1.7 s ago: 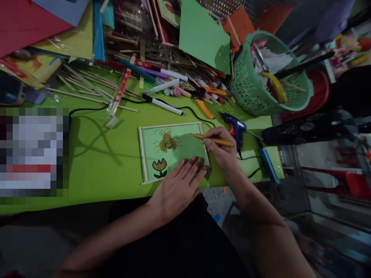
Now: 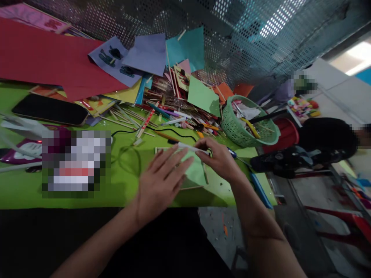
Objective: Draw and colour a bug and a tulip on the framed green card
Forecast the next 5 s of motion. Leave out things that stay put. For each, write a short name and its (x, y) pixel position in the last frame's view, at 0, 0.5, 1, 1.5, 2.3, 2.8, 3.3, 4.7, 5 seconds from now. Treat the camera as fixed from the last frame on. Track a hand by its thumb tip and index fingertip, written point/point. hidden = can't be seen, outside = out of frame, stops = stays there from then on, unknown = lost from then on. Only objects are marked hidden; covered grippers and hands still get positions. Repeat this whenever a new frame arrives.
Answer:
white marker with black tip: (187, 148) (220, 188) (228, 162) (211, 162) (210, 163) (210, 163) (212, 161) (209, 161) (209, 162)
left hand: (184, 176)/(194, 162) (199, 193)/(195, 195) (200, 195)/(199, 194) (203, 190)/(201, 188) stops
right hand: (196, 152)/(194, 149) (216, 187)/(208, 189) (230, 160)/(227, 159) (207, 159)/(208, 160) (206, 160)/(207, 162) (206, 160)/(207, 162) (208, 158)/(208, 157) (204, 158)/(207, 159) (204, 159)/(207, 160)

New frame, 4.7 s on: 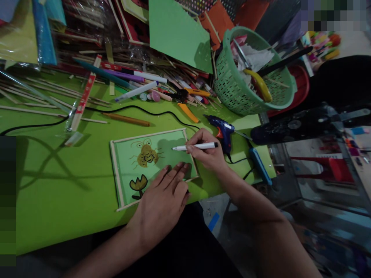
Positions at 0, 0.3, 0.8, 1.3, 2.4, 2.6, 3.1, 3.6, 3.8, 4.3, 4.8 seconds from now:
right hand: (186, 147)/(191, 147) (187, 148)/(191, 148) (187, 148)/(192, 149) (188, 148)/(193, 148) (191, 142)/(197, 143) stops

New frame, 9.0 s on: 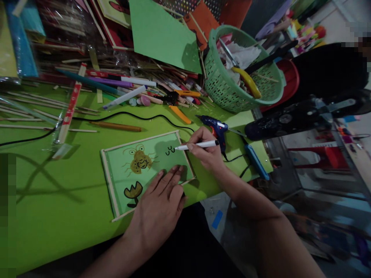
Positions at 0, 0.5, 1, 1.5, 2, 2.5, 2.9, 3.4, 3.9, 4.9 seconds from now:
right hand: (188, 144)/(194, 146) (187, 144)/(192, 144) (185, 146)/(184, 143) (183, 146)/(189, 146) stops

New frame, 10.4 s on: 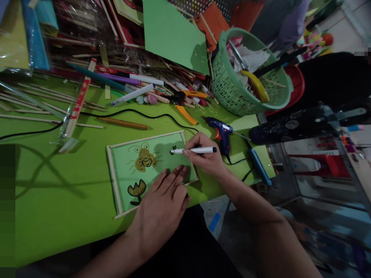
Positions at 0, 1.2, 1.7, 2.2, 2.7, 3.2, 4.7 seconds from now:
white marker with black tip: (194, 151) (199, 148) (203, 147) stops
right hand: (184, 152)/(189, 151) (189, 148)/(195, 148) (194, 145)/(199, 147) (190, 148)/(195, 149) (189, 149)/(194, 149) (192, 146)/(197, 148) (191, 146)/(197, 147)

